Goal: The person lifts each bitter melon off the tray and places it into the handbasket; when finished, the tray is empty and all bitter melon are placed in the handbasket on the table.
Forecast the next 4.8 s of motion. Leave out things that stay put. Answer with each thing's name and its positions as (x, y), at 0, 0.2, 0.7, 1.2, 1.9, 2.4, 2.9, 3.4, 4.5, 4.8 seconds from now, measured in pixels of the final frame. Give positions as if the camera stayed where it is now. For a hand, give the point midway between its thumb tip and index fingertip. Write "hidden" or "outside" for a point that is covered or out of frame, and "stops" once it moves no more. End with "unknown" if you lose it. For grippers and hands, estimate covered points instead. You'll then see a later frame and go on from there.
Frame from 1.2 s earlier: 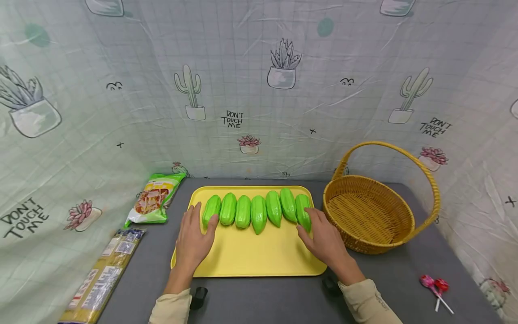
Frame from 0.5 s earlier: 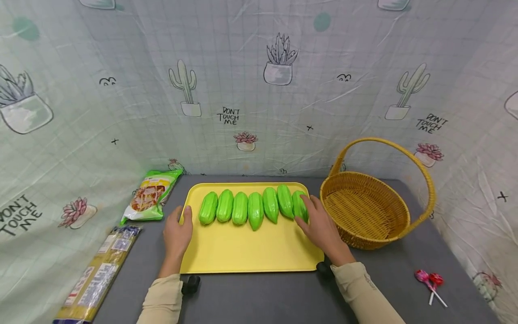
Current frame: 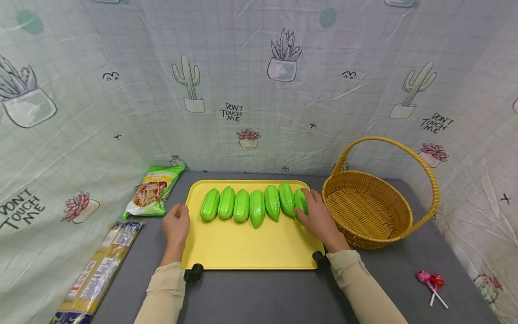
green bitter melon: (300, 203) (300, 204) (299, 203) (298, 204) (299, 201) (300, 193) (308, 188) (323, 188) (359, 205) (366, 210)
right hand: (298, 199) (297, 198) (296, 196) (295, 197) (295, 197) (296, 189) (306, 184) (323, 183) (360, 197) (367, 202)

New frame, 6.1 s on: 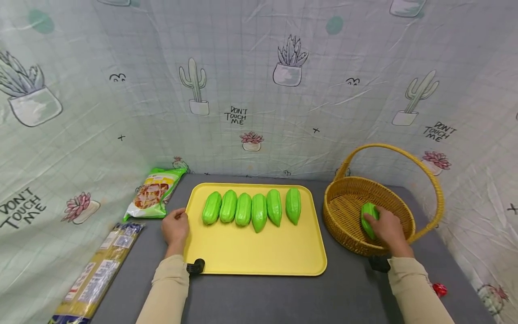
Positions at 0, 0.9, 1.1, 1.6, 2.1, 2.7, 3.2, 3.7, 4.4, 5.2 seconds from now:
right hand: (371, 211) (370, 210) (371, 208) (362, 194) (344, 189) (316, 190) (294, 200) (286, 201) (288, 206) (289, 205)

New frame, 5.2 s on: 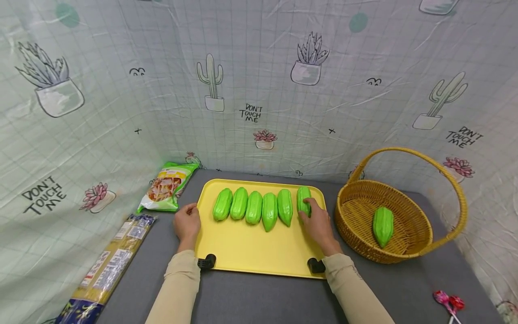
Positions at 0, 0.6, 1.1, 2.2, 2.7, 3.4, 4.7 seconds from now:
green bitter melon: (304, 202) (304, 203) (307, 198) (328, 197) (338, 197) (362, 200) (372, 211)
right hand: (300, 206) (300, 206) (303, 204) (325, 204) (335, 204) (359, 206) (371, 213)

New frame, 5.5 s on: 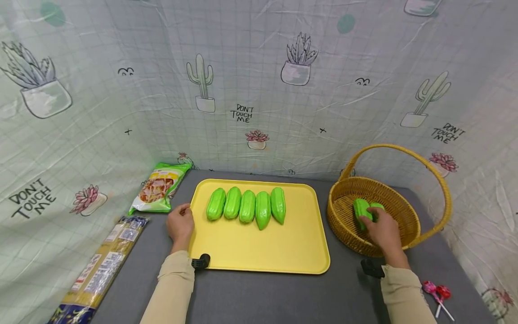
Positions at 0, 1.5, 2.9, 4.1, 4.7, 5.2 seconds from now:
right hand: (364, 213) (363, 214) (347, 198) (318, 203) (311, 204) (301, 204)

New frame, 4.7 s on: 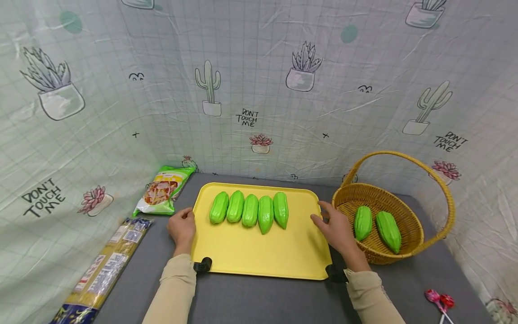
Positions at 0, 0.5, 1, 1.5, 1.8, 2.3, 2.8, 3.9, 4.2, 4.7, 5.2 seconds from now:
green bitter melon: (281, 210) (281, 210) (281, 210) (281, 210) (281, 210) (281, 208) (281, 207) (281, 207) (283, 206) (287, 201) (291, 197)
right hand: (313, 209) (304, 209) (295, 208) (287, 209) (285, 209) (280, 210) (275, 211) (278, 211) (279, 210) (284, 206) (289, 203)

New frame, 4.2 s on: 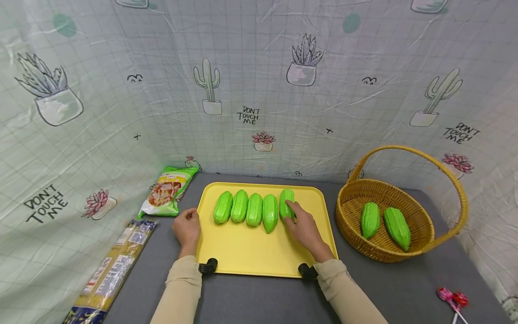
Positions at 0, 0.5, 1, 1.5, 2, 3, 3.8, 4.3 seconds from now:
green bitter melon: (287, 205) (291, 200) (296, 196) (310, 193) (323, 193) (349, 194) (353, 198) (351, 201)
right hand: (284, 209) (288, 205) (293, 202) (307, 199) (321, 198) (348, 198) (352, 200) (350, 204)

